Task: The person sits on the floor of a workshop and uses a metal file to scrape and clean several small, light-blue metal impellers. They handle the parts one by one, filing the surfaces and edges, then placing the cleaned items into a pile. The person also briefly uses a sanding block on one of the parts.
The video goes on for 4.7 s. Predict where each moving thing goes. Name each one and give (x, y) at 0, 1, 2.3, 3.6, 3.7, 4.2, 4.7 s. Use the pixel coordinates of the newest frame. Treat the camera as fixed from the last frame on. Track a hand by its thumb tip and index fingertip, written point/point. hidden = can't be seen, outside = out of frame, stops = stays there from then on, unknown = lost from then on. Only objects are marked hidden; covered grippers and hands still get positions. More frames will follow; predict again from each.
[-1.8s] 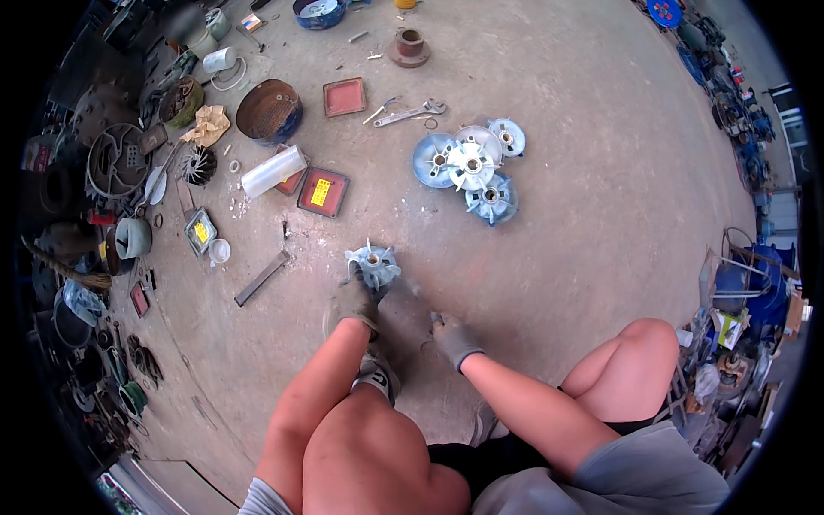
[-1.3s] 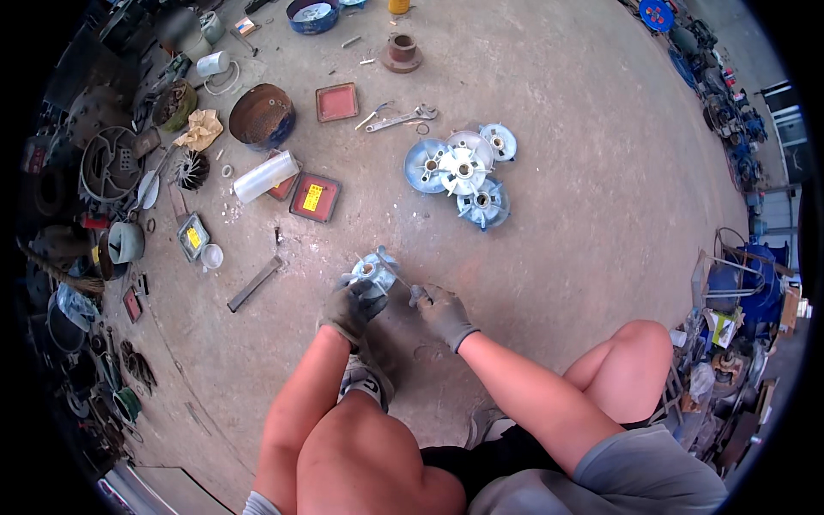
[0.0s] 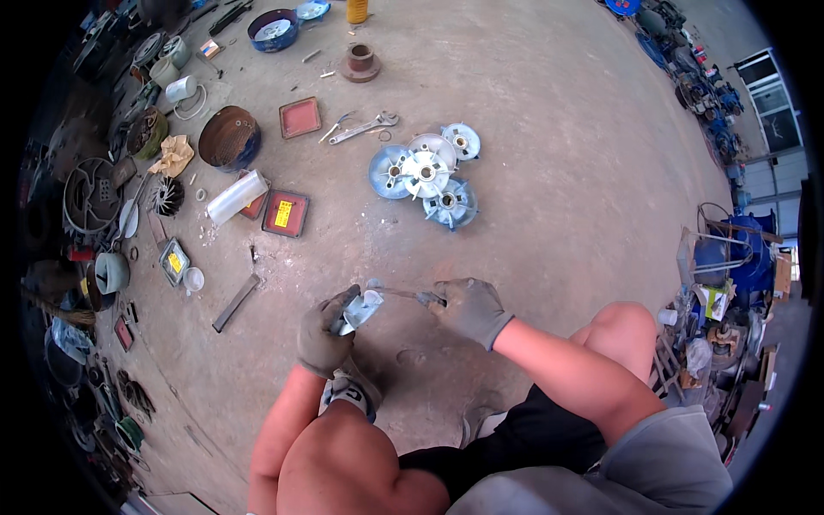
metal file: (409, 295) (423, 276) (408, 291) (392, 264) (388, 266) (454, 270) (393, 302)
light-blue finned impeller: (359, 309) (367, 314) (365, 312) (383, 316) (379, 313) (346, 309) (343, 314)
left hand: (348, 322)/(354, 292) (355, 321)/(353, 303) (356, 321)/(354, 297) (380, 317)/(384, 302) (379, 315)/(381, 305) (348, 310)/(349, 296) (334, 308)/(336, 298)
right hand: (425, 298)/(433, 294) (434, 278)/(442, 276) (427, 294)/(439, 292) (395, 298)/(390, 299) (399, 292)/(401, 295) (466, 272)/(475, 268) (415, 303)/(427, 296)

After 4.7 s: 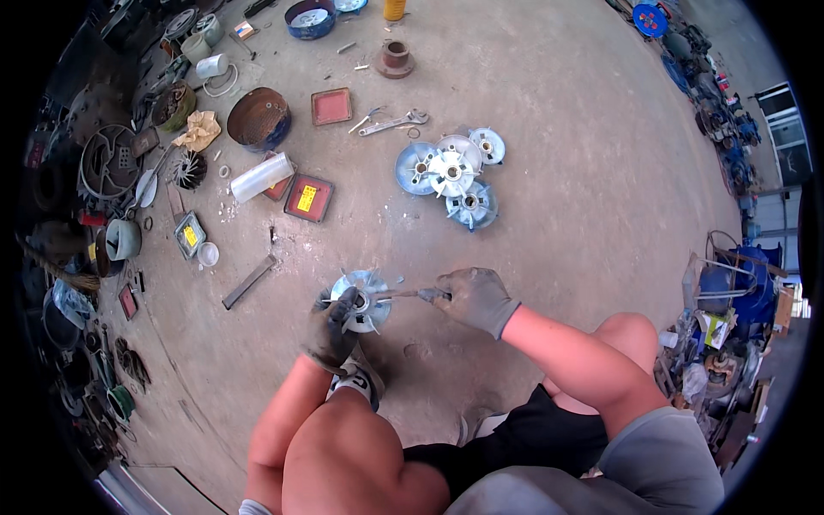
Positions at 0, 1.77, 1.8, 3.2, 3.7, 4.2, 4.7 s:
metal file: (409, 294) (427, 293) (424, 296) (406, 304) (390, 291) (383, 274) (443, 297)
light-blue finned impeller: (359, 301) (379, 312) (379, 314) (387, 312) (389, 310) (380, 286) (343, 281)
left hand: (351, 295)/(354, 285) (383, 318)/(370, 308) (385, 321)/(372, 309) (395, 327)/(384, 304) (401, 316)/(389, 306) (385, 295)/(368, 283) (351, 281)/(349, 270)
right hand: (431, 297)/(443, 292) (454, 285)/(467, 274) (450, 289)/(465, 277) (426, 306)/(437, 320) (408, 305)/(415, 307) (395, 290)/(385, 307) (444, 300)/(442, 311)

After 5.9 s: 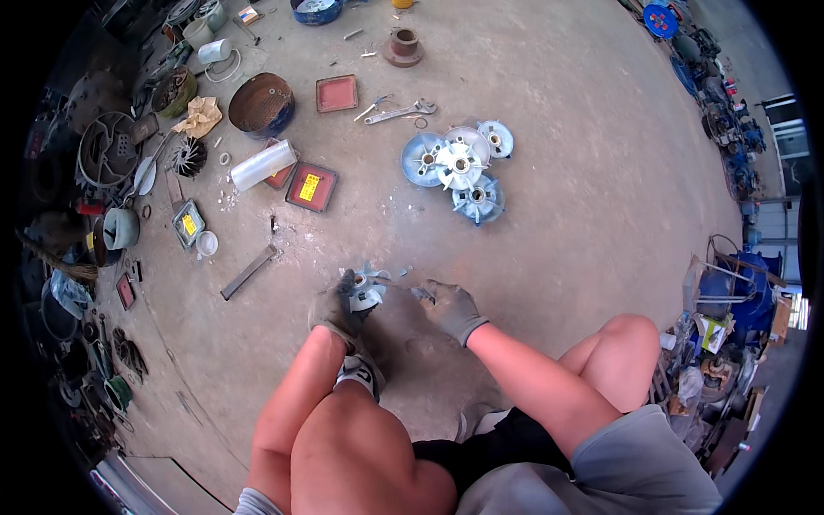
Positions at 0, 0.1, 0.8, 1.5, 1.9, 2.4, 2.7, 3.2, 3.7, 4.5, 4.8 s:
metal file: (409, 290) (424, 279) (413, 284) (413, 278) (427, 266) (403, 306) (381, 296) (409, 280) (395, 285) (391, 274) (405, 278)
light-blue finned impeller: (363, 288) (363, 290) (355, 296) (354, 297) (349, 300) (349, 288) (344, 280) (338, 278) (341, 279) (341, 272) (326, 269)
left hand: (348, 273)/(361, 276) (343, 271)/(358, 273) (337, 276)/(350, 277) (335, 282)/(349, 283) (329, 290)/(344, 290) (339, 274)/(350, 273) (334, 266)/(343, 264) (327, 269)/(334, 266) (331, 266)/(339, 262) (331, 260)/(337, 257) (316, 258)/(317, 260)
right hand: (421, 296)/(423, 290) (447, 283)/(449, 280) (429, 289)/(433, 281) (428, 287)/(429, 275) (445, 282)/(447, 271) (416, 306)/(419, 301) (390, 302)/(388, 325) (427, 296)/(431, 289) (415, 302)/(419, 290) (411, 288)/(416, 280) (417, 296)/(425, 295)

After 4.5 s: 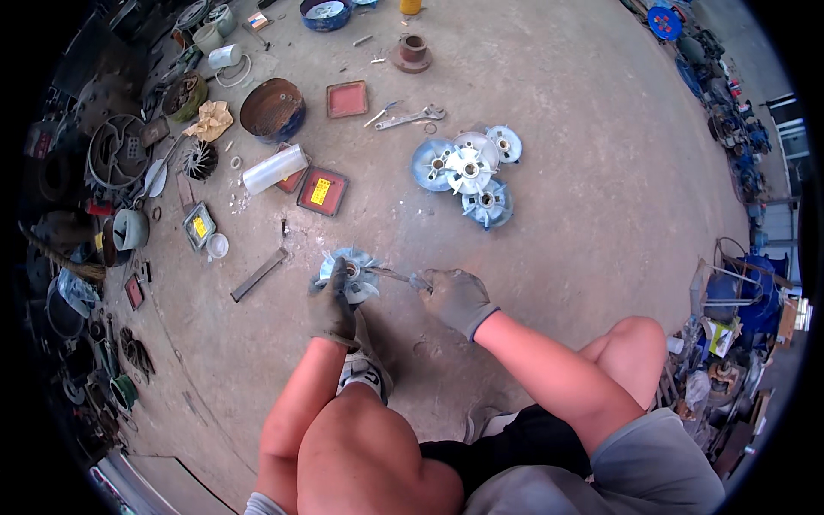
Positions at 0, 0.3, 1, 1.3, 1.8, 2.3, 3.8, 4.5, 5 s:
metal file: (398, 276) (412, 279) (402, 322) (388, 280) (390, 289) (388, 294) (395, 298) (459, 265) (413, 280)
light-blue finned impeller: (349, 274) (334, 271) (314, 251) (337, 262) (336, 268) (334, 272) (372, 260) (372, 294) (397, 311)
left hand: (339, 262)/(345, 259) (324, 260)/(325, 262) (302, 240)/(309, 238) (325, 253)/(334, 241) (330, 258)/(329, 256) (325, 264)/(324, 261) (358, 268)/(352, 243) (337, 268)/(355, 266) (376, 307)/(375, 277)
right hand: (418, 289)/(423, 281) (424, 297)/(432, 296) (410, 328)/(416, 327) (417, 287)/(422, 281) (413, 301)/(420, 295) (416, 300)/(419, 293) (410, 309)/(409, 324) (475, 278)/(478, 274) (436, 281)/(442, 274)

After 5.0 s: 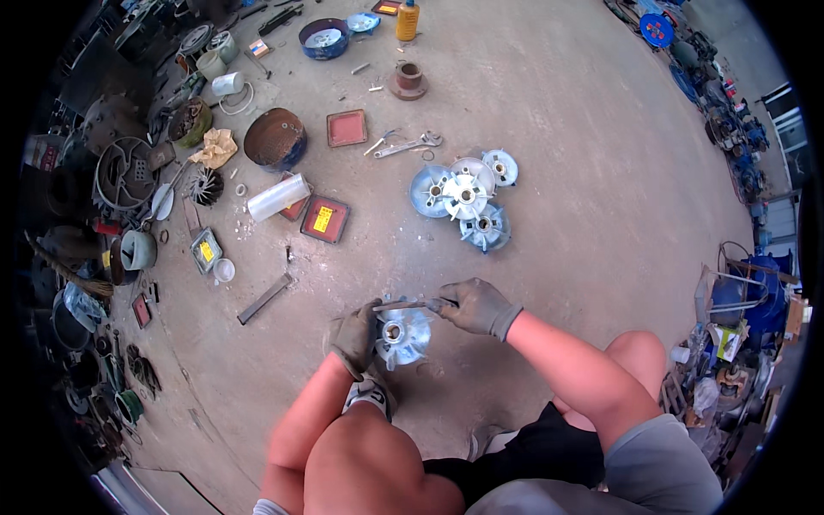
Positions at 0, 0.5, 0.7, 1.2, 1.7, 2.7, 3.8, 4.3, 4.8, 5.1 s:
metal file: (412, 305) (418, 285) (475, 298) (497, 261) (421, 278) (504, 179) (486, 189) (529, 174) (494, 180) (467, 217)
light-blue finned impeller: (399, 333) (410, 330) (443, 304) (543, 179) stops
small pale-blue impeller: (500, 167) (500, 167) (500, 167) (500, 167) (500, 167) (506, 167) (525, 135) stops
white finned impeller: (465, 196) (465, 196) (465, 196) (465, 196) (465, 196) (465, 196) (489, 147) (544, 72) stops
dusty blue finned impeller: (484, 227) (484, 227) (484, 227) (484, 227) (484, 227) (484, 227) (484, 227) (511, 189) (552, 171) (552, 171)
large grey-blue impeller: (434, 191) (434, 191) (434, 191) (434, 191) (434, 191) (434, 191) (434, 191) (434, 191) (434, 191) (477, 193)
left hand: (377, 331)/(376, 302) (391, 298)/(396, 303) (397, 288)/(400, 298) (404, 272)/(401, 274) (307, 148)/(282, 132) (302, 164)/(297, 162) (294, 168)/(286, 166) (292, 167)/(287, 166) (295, 170)/(289, 166) (301, 170)/(292, 168)
right hand: (434, 305)/(440, 299) (420, 312)/(422, 310) (467, 288)/(462, 292) (492, 272)/(481, 281) (428, 291)/(430, 292) (504, 181)/(502, 184) (493, 203)/(496, 200) (525, 173)/(528, 167) (493, 185)/(499, 175) (477, 223)/(475, 205)

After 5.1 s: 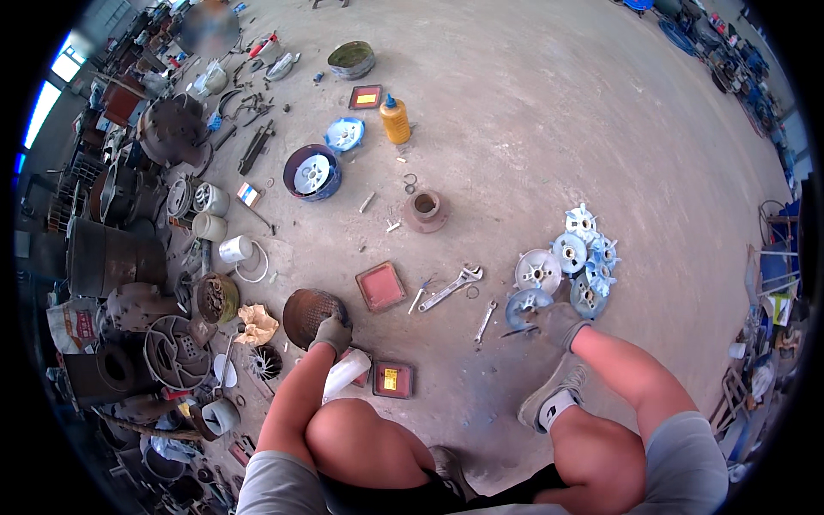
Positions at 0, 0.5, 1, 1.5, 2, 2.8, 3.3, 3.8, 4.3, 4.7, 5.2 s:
metal file: (523, 331) (494, 236) (359, 150) (379, 149) (523, 280) (568, 278) (361, 229) (328, 226) (375, 273) (420, 288) (451, 321)
large grey-blue impeller: (528, 309) (568, 267) stops
bright blue and white impeller: (344, 134) (344, 134) (344, 134) (354, 145) (479, 285) (594, 243) stops
dark blue fan cover holding a white impeller: (313, 173) (313, 173) (313, 173) (313, 173) (313, 173) (313, 173) (313, 173) (320, 187) (339, 227) stops
left hand: (350, 322)/(340, 318) (355, 326)/(341, 312) (357, 331)/(345, 313) (354, 341)/(343, 324) (347, 328)/(342, 319) (347, 328)/(341, 316) (352, 330)/(345, 313) (354, 333)/(348, 319) (351, 332)/(346, 320) stops
right hand: (533, 337)/(528, 315) (495, 246)/(488, 236) (364, 153)/(364, 148) (370, 139)/(366, 145) (522, 259)/(510, 266) (568, 283)/(559, 274) (369, 229)/(365, 220) (341, 224)/(339, 217) (386, 277)/(377, 264) (432, 292)/(425, 280) (473, 325)/(456, 311)

